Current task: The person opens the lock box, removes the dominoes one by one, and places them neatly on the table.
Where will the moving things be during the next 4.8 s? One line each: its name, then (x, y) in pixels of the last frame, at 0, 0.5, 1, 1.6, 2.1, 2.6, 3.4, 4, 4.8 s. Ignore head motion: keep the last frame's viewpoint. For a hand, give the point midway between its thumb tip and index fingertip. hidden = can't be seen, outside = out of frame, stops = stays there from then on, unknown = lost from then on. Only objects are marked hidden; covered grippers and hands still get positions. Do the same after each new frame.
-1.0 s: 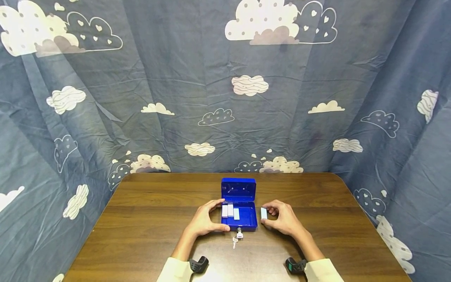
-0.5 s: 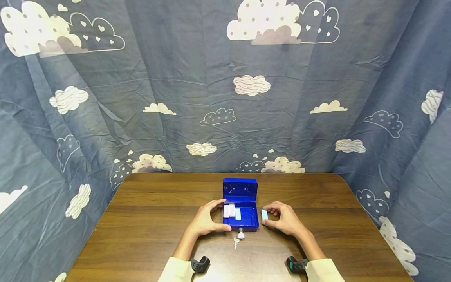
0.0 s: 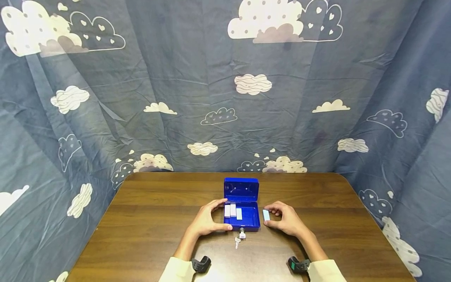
right hand: (270, 215) (270, 215) (272, 210) (266, 204) (256, 204) (252, 205) (247, 208) (244, 211) (244, 213)

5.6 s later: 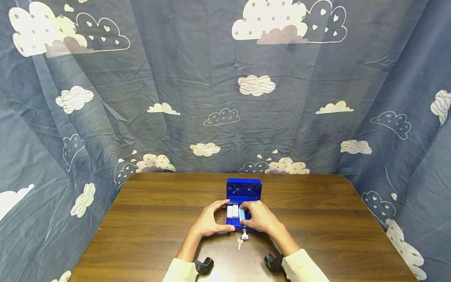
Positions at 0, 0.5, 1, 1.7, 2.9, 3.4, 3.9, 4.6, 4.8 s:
light blue domino: (242, 215) (243, 212) (245, 210) (249, 209) (260, 208) (267, 209) (273, 209) (275, 213) (275, 213)
right hand: (247, 215) (249, 211) (250, 210) (254, 210) (265, 208) (271, 209) (278, 209) (280, 213) (280, 213)

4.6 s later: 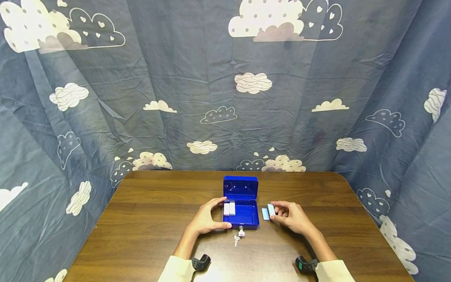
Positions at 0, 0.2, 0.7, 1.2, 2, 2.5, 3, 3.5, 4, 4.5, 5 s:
right hand: (276, 210) (277, 211) (278, 211) (278, 212) (279, 213) (278, 212) (276, 207) (265, 205) (257, 204) (249, 203) (243, 204)

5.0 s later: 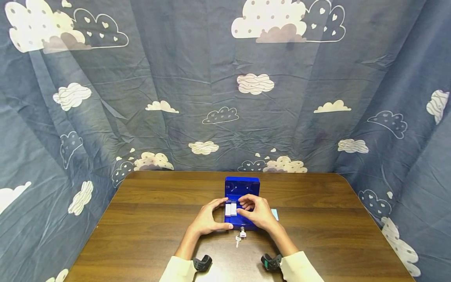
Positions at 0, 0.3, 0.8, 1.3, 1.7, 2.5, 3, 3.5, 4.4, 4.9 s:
white domino: (233, 209) (233, 209) (233, 209) (233, 209) (233, 209) (234, 211) (234, 211) (235, 211) (240, 210) (245, 210)
right hand: (244, 205) (242, 206) (240, 208) (240, 209) (240, 210) (241, 212) (241, 212) (242, 212) (247, 212) (252, 211)

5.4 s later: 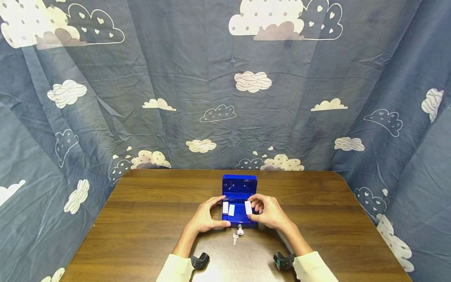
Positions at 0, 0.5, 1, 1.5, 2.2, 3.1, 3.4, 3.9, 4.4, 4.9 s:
white domino: (248, 208) (260, 206) (270, 207) (277, 209) (281, 210) stops
right hand: (255, 208) (266, 206) (275, 208) (282, 210) (288, 211) (287, 212) (286, 211) (286, 206) (282, 204) (273, 201)

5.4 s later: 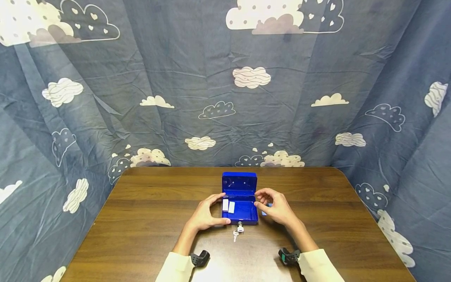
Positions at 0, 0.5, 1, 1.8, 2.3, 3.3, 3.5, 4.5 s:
right hand: (261, 199) (253, 199) (248, 200) (242, 202) (240, 204) (238, 208) stops

